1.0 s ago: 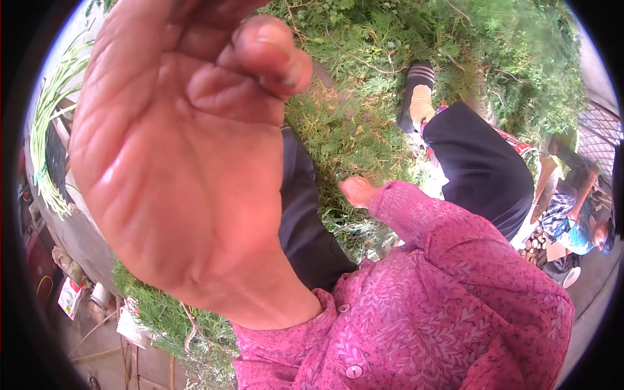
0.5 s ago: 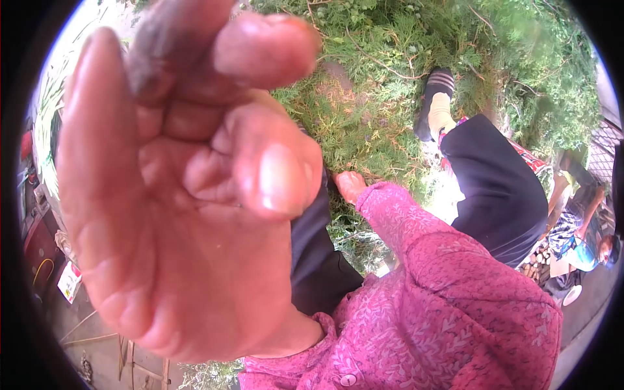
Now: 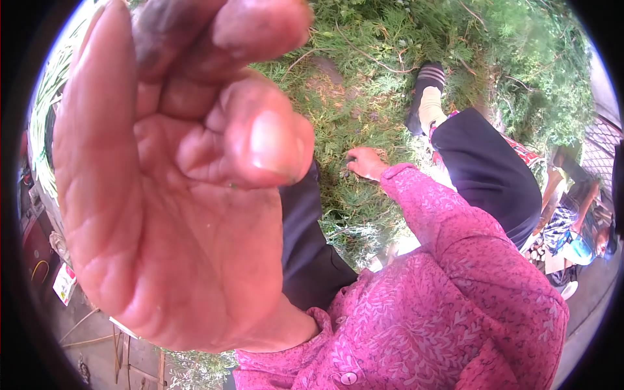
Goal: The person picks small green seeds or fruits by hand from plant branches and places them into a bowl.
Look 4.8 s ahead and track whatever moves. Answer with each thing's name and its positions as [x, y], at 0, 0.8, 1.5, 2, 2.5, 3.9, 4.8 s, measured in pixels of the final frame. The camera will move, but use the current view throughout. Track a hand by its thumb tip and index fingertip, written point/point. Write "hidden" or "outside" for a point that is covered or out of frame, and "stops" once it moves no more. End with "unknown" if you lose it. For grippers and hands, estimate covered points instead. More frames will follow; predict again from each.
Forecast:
small sprig with green seeds: [349, 164] [343, 183] [339, 187] [362, 175] [428, 326] [442, 339] [419, 333]
left hand: [86, 81]/outside [212, 269]/[282, 188] [218, 312]/[280, 253] [268, 289]/[297, 249] [432, 337]/[429, 311] [433, 350]/[423, 346] [426, 339]/[421, 336]
right hand: [351, 164]/[350, 160] [345, 178]/[346, 176] [341, 181]/[343, 179] [356, 169]/[354, 166] [434, 323]/[429, 322] [464, 329]/[445, 336] [418, 333]/[408, 326]

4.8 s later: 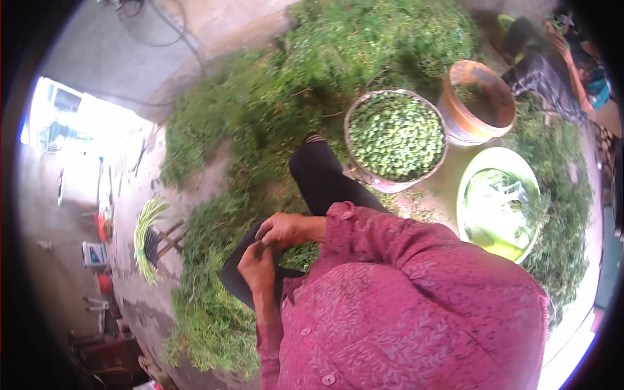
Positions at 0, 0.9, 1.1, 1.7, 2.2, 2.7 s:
small sprig with green seeds: [263, 243] [273, 246] [268, 248] [292, 199] hidden hidden
left hand: [268, 246]/[263, 243] [275, 248]/[279, 254] [276, 250]/[279, 254] [282, 260]/[275, 247] [259, 248]/[251, 239] [240, 199]/[236, 196]
right hand: [264, 244]/[256, 240] [271, 246]/[265, 240] [272, 249]/[269, 245] [280, 190]/[272, 197] [383, 140]/[382, 133] [254, 156]/[255, 150]

